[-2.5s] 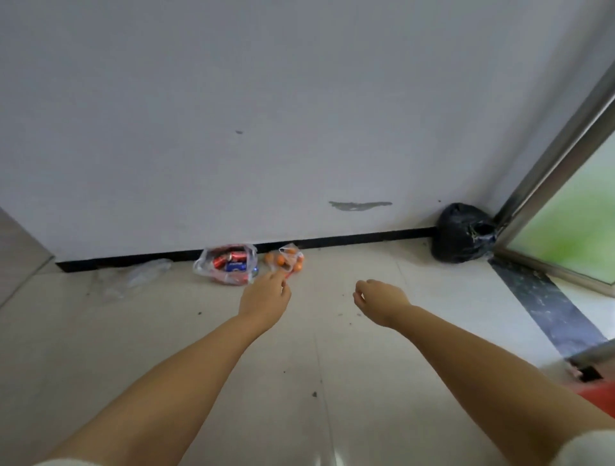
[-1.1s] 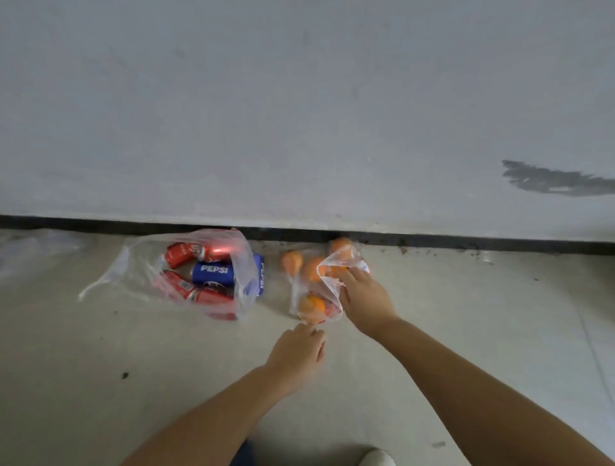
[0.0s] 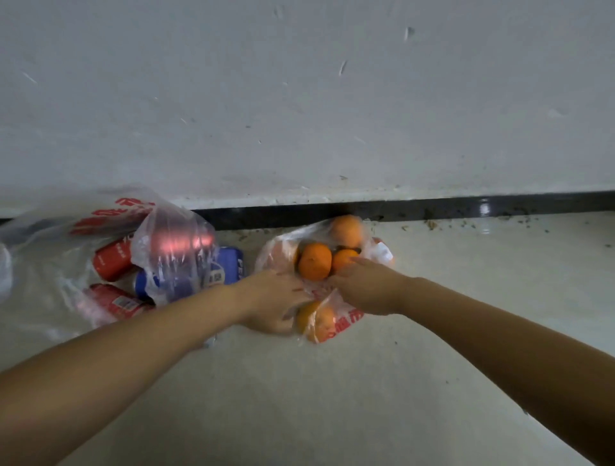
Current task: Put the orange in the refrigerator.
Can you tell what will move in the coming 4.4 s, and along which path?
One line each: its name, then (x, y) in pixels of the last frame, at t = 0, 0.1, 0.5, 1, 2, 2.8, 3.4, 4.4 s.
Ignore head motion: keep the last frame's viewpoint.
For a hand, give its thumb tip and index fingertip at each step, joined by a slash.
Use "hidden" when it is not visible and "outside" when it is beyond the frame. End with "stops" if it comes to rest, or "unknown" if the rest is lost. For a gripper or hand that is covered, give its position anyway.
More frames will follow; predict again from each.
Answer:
orange with dark spots: (345, 260) (345, 260) (345, 260) (345, 260) (345, 260) (345, 260) (345, 260) (389, 304)
deep-colored orange: hidden hidden (388, 260) (388, 260) (388, 260) (388, 260) (388, 260) (407, 288)
small clear plastic bag with red print: (322, 277) (322, 279) (336, 275) (342, 266) (343, 291) (341, 294) stops
left hand: (300, 317)/(320, 294) (297, 335)/(309, 306) (298, 325)/(299, 332) (299, 282)/(293, 274) (297, 254)/(290, 243) (282, 254)/(286, 254) (345, 323)/(347, 299) (363, 310)/(366, 277)
right hand: (335, 293)/(324, 287) (341, 309)/(330, 289) (412, 317)/(396, 309) (378, 250)/(394, 248) (377, 249)/(374, 258) (356, 246)/(359, 243) (390, 262)/(390, 263) (373, 293)/(364, 270)

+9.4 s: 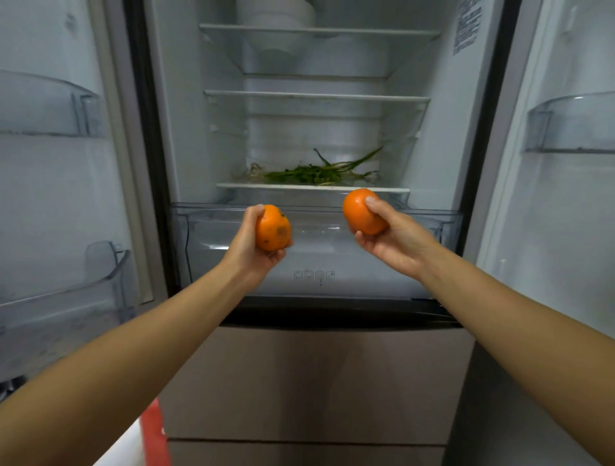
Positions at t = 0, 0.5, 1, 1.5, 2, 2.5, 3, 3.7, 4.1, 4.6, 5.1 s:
orange with dark spots: (272, 229) (315, 169) (324, 231) stops
deep-colored orange: (365, 211) (364, 158) (348, 224) (352, 232) stops
left hand: (267, 206)/(277, 215) (335, 169)/(328, 164) (329, 238)/(329, 234) (333, 234)/(335, 215) (298, 183)/(296, 192) outside unknown
right hand: (364, 200)/(358, 200) (352, 154)/(354, 156) (341, 229)/(347, 224) (343, 231)/(355, 220) (305, 166)/(312, 177) outside unknown

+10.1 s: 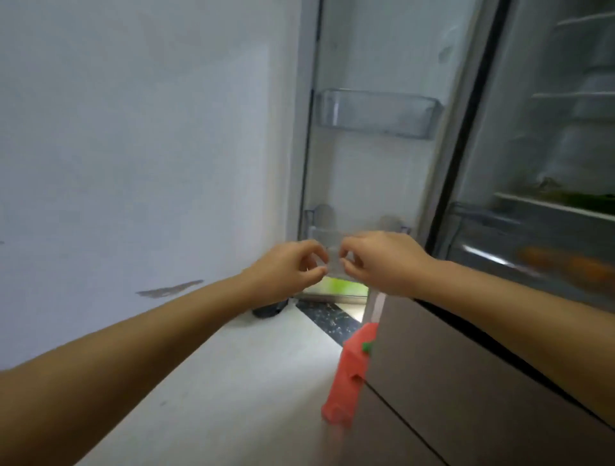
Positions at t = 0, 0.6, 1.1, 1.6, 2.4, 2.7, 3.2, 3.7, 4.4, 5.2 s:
yellowish orange: hidden hidden (68, 379) (68, 379) (69, 380) (63, 391) (72, 351) (84, 284) (185, 277) (595, 167)
orange: hidden (85, 382) (85, 382) (85, 382) (85, 379) (84, 388) (87, 348) (106, 284) (195, 290) outside
left hand: (324, 269)/(327, 264) outside outside (9, 307)/(8, 313) (77, 376)/(82, 377) (63, 392)/(71, 384) (76, 351)/(80, 340) (84, 286)/(95, 277) (183, 293)/(208, 273) (606, 201)/outside
right hand: (338, 252)/(338, 250) (10, 383)/(26, 375) (50, 320)/(58, 320) (64, 297)/(69, 301) (83, 378)/(82, 375) (83, 391)/(78, 384) (80, 351)/(88, 340) (97, 288)/(111, 278) (182, 296)/(209, 275) outside

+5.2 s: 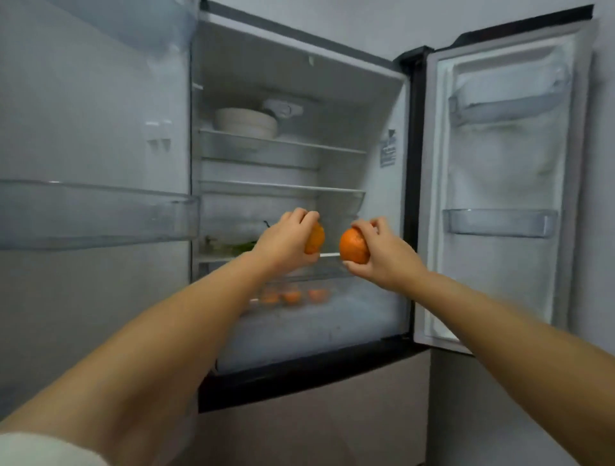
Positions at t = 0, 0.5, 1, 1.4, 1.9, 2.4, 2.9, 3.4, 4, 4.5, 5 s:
yellowish orange: (311, 237) (276, 274) (270, 303) (274, 298) (274, 298) hidden hidden hidden hidden hidden hidden
orange: (355, 246) (306, 266) (285, 296) (295, 296) (295, 296) hidden hidden hidden hidden hidden hidden
left hand: (317, 254)/(316, 217) (286, 285)/(281, 279) (274, 312)/(270, 299) (269, 286)/(260, 272) (222, 315)/(217, 311) unknown
right hand: (342, 264)/(350, 226) (304, 277)/(297, 262) (284, 309)/(272, 291) (274, 291)/(269, 286) (207, 314)/(206, 318) unknown

